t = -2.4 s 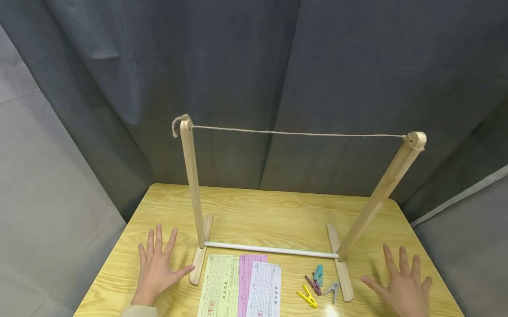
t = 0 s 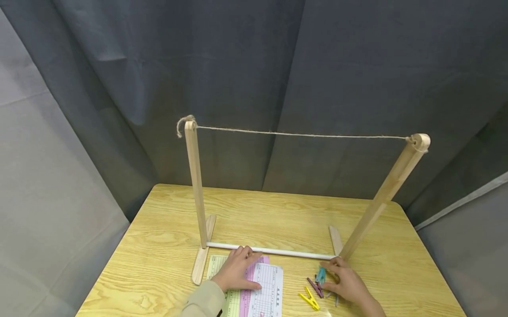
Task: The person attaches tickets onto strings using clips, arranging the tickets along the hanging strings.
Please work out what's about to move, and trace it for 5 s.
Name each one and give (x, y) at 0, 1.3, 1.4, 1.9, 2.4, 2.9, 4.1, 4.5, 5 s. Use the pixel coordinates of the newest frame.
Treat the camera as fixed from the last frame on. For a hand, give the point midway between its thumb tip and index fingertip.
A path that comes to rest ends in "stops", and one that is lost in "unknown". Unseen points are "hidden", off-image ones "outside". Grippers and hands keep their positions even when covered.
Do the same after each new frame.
white paper ticket: (266, 291) (266, 291) (266, 291) (265, 291) (264, 290) (264, 290) (263, 263) (260, 257) (251, 241)
turquoise clip: (321, 276) (320, 278) (320, 278) (322, 271) (324, 266) (322, 264) (327, 250) (328, 242) (328, 232)
left hand: (270, 267) (274, 271) (274, 272) (272, 266) (272, 261) (271, 260) (265, 249) (261, 240) (253, 225)
right hand: (325, 271) (323, 271) (324, 270) (325, 265) (328, 260) (324, 255) (330, 242) (330, 235) (331, 226)

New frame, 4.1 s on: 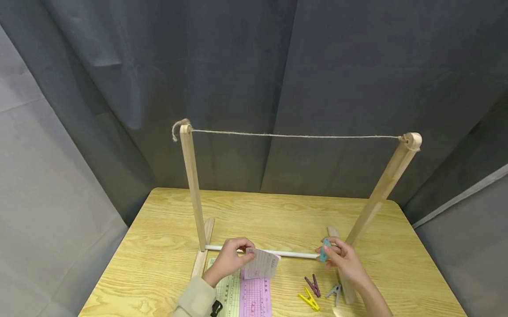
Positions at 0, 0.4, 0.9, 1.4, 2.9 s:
white paper ticket: (261, 264) (257, 258) (248, 243) (244, 230) (226, 191)
turquoise clip: (325, 250) (325, 242) (325, 232) (323, 223) (298, 166)
left hand: (263, 251) (258, 241) (251, 227) (244, 213) (218, 165)
right hand: (328, 242) (328, 235) (329, 226) (327, 217) (303, 163)

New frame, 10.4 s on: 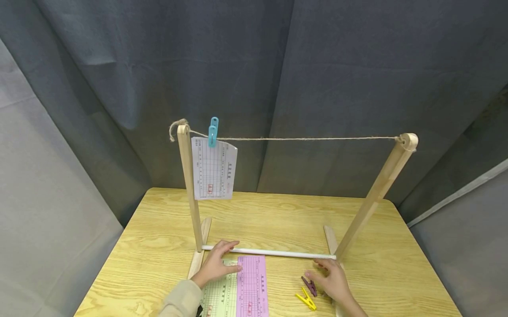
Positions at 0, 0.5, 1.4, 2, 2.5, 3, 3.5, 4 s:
purple clip: (310, 286) (310, 286) (310, 282) (310, 282) (310, 279) (313, 274) (316, 272) (318, 272)
left hand: (249, 252) (249, 256) (250, 264) (247, 268) (245, 268) (248, 261) (251, 261) (252, 260)
right hand: (315, 263) (312, 272) (311, 275) (311, 274) (313, 272) (316, 269) (318, 264) (318, 262)

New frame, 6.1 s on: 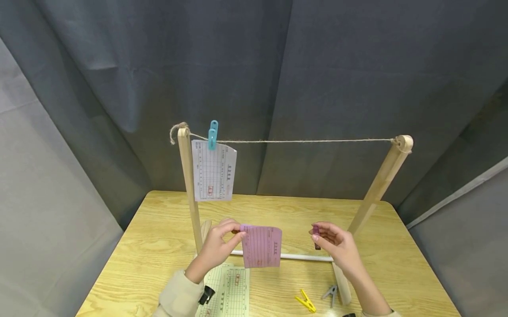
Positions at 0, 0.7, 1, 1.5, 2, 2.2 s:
pink paper ticket: (261, 247) (258, 221) (261, 211) (264, 200) (264, 189) (263, 184)
purple clip: (317, 237) (315, 212) (318, 199) (321, 177) (316, 157) (309, 150)
left hand: (253, 230) (249, 203) (252, 194) (254, 178) (253, 167) (252, 163)
right hand: (319, 229) (318, 206) (321, 192) (323, 171) (319, 153) (313, 146)

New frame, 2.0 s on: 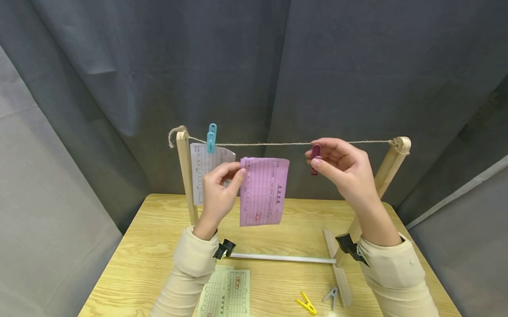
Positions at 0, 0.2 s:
purple clip: (315, 159) (308, 152)

